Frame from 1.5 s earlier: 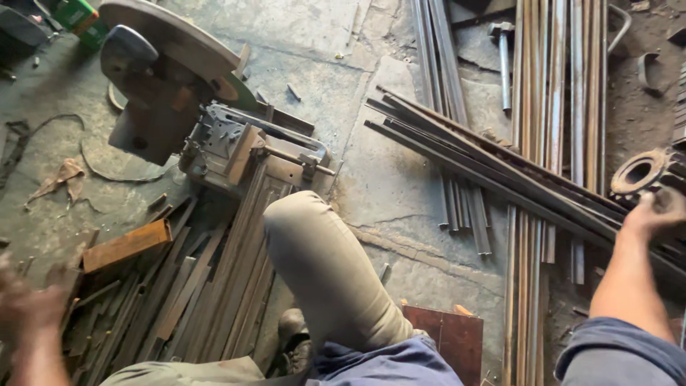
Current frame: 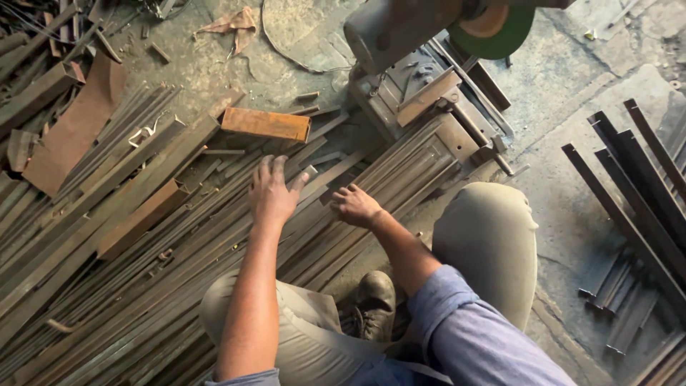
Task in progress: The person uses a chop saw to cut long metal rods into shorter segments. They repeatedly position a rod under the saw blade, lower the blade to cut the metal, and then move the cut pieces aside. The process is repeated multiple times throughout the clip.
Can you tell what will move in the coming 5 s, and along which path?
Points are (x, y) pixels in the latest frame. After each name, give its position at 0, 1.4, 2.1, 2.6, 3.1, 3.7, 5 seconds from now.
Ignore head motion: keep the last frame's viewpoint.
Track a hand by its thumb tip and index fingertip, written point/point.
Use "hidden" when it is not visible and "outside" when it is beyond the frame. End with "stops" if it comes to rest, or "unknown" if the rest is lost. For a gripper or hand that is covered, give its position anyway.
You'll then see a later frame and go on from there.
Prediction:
chop saw head with handle and blade guard: (439, 21) (439, 21) (452, 63) (460, 73) (442, 37) (445, 53) (452, 61)
long steel angle bar: (305, 222) (332, 185) (334, 182) (331, 181) (335, 174) (341, 172) (343, 174)
left hand: (306, 177)/(283, 158) (316, 200)/(300, 217) (314, 196)/(297, 207) (312, 191)/(295, 199) (317, 190)/(299, 199) (324, 183)/(309, 187) (318, 195)/(307, 192)
right hand: (338, 217)/(335, 208) (314, 147)/(315, 134) (496, 100)/(512, 85) (496, 137)/(499, 99) (467, 49)/(477, 34) (467, 90)/(472, 56) (473, 103)/(484, 62)

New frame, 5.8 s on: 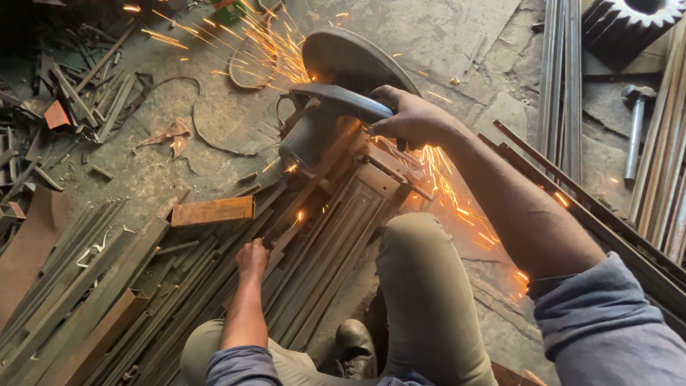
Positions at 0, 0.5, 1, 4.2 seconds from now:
chop saw head with handle and blade guard: (343, 102) (345, 103) (348, 104) (310, 59)
long steel angle bar: (289, 218) (292, 217) (291, 217) (299, 234)
left hand: (273, 241)/(262, 243) (273, 242)/(263, 240) (273, 241)/(264, 241) (290, 257)/(269, 251)
right hand: (371, 135)/(370, 99) (378, 140)/(371, 109) (381, 143)/(374, 111) (212, 58)/(200, 5)

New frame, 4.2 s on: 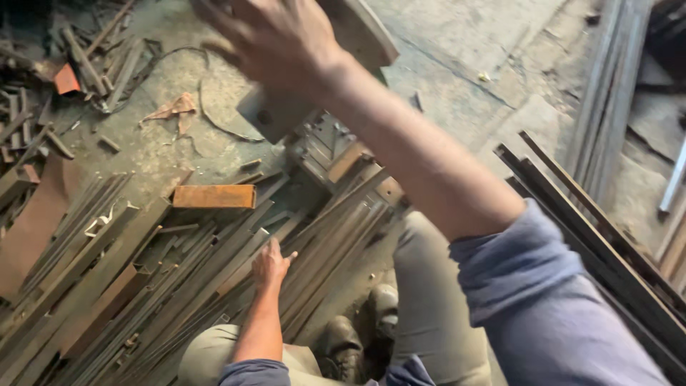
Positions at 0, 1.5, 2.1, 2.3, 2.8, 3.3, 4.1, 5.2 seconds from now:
long steel angle bar: (305, 231) (334, 222) (301, 214) (311, 220) (325, 223) (321, 234) (326, 229) (322, 224)
short steel angle piece: hidden (396, 125) (396, 125) (407, 127) (441, 135) (537, 212) (449, 177) (433, 181)
left hand: (294, 253)/(274, 246) (297, 259)/(288, 246) (271, 256)/(254, 245) (272, 264)/(255, 247) (278, 272)/(272, 255) (277, 275)/(271, 258) (297, 261)/(282, 265) (285, 266)/(272, 270)
right hand: (206, 67)/(192, 11) (306, 266)/(301, 232) (453, 117)/(452, 110) (419, 140)/(423, 131) (457, 161)/(451, 160) (552, 197)/(539, 194) (454, 201)/(455, 181) (442, 193)/(438, 173)

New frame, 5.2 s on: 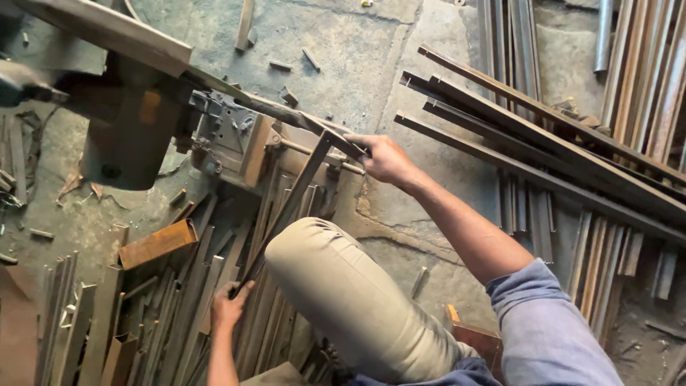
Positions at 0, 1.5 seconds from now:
chop saw head with handle and blade guard: (123, 80) (137, 121)
long steel angle bar: (277, 225) (253, 229)
short steel angle piece: (345, 147) (323, 314)
left hand: (252, 283)/(244, 291) (237, 262)/(239, 265)
right hand: (358, 156)/(345, 137) outside

